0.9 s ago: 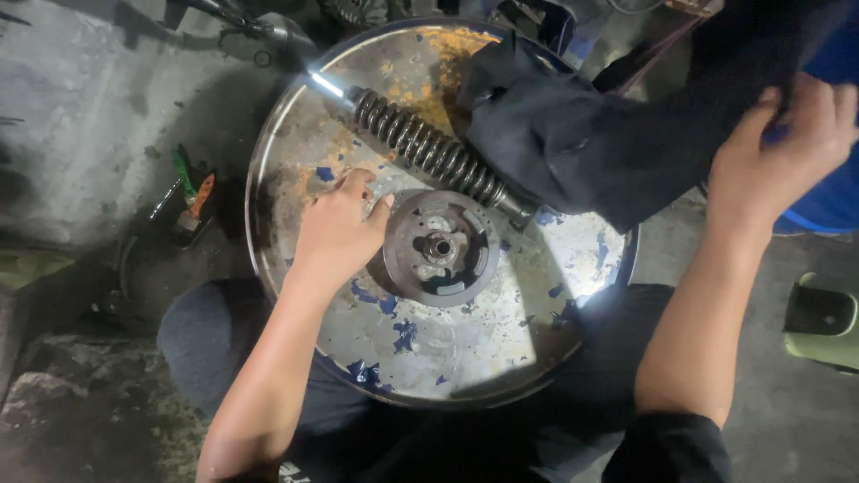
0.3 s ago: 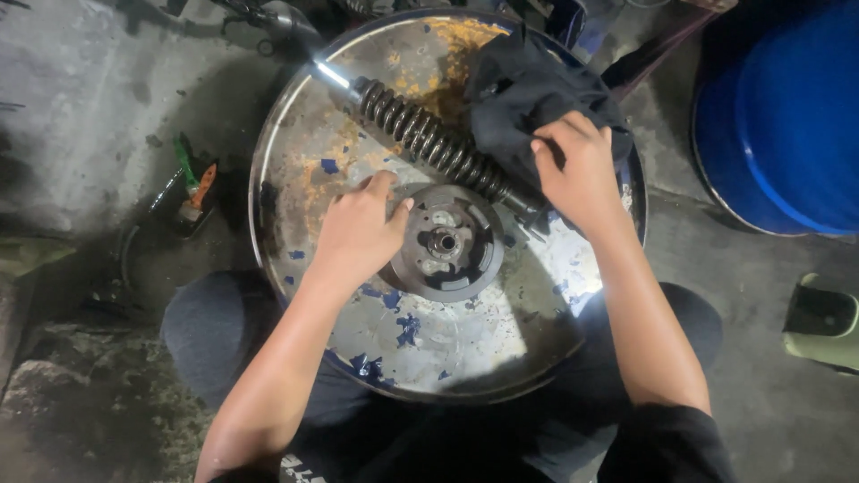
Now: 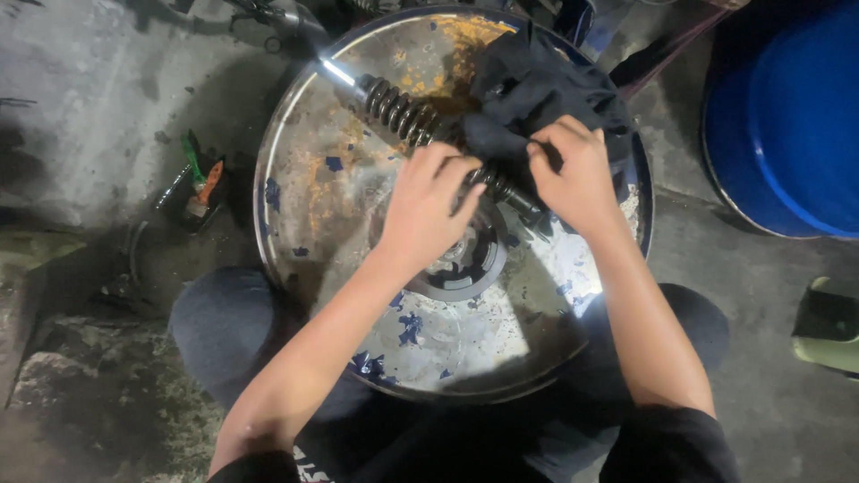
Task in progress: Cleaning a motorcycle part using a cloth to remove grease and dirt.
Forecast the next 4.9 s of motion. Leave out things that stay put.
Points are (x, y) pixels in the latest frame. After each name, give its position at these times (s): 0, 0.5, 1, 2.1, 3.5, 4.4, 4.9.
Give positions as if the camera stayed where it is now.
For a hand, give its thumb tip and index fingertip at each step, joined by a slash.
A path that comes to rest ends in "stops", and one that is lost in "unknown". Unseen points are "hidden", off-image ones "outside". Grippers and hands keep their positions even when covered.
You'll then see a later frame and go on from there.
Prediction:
dark cloth: (550, 107) (550, 111) (550, 110) (550, 108) (550, 110) (543, 138) (537, 140)
left hand: (481, 182)/(478, 166) (480, 170)/(469, 169) (458, 161)/(453, 166) (468, 176)/(468, 156) (462, 178)/(463, 169) (356, 150)/(348, 150) (362, 157)/(341, 142)
right hand: (531, 146)/(533, 147) (504, 161)/(512, 165) (512, 155)/(517, 160) (505, 169)/(508, 171) (505, 168)/(507, 169) (435, 196)/(435, 187) (458, 210)/(450, 187)

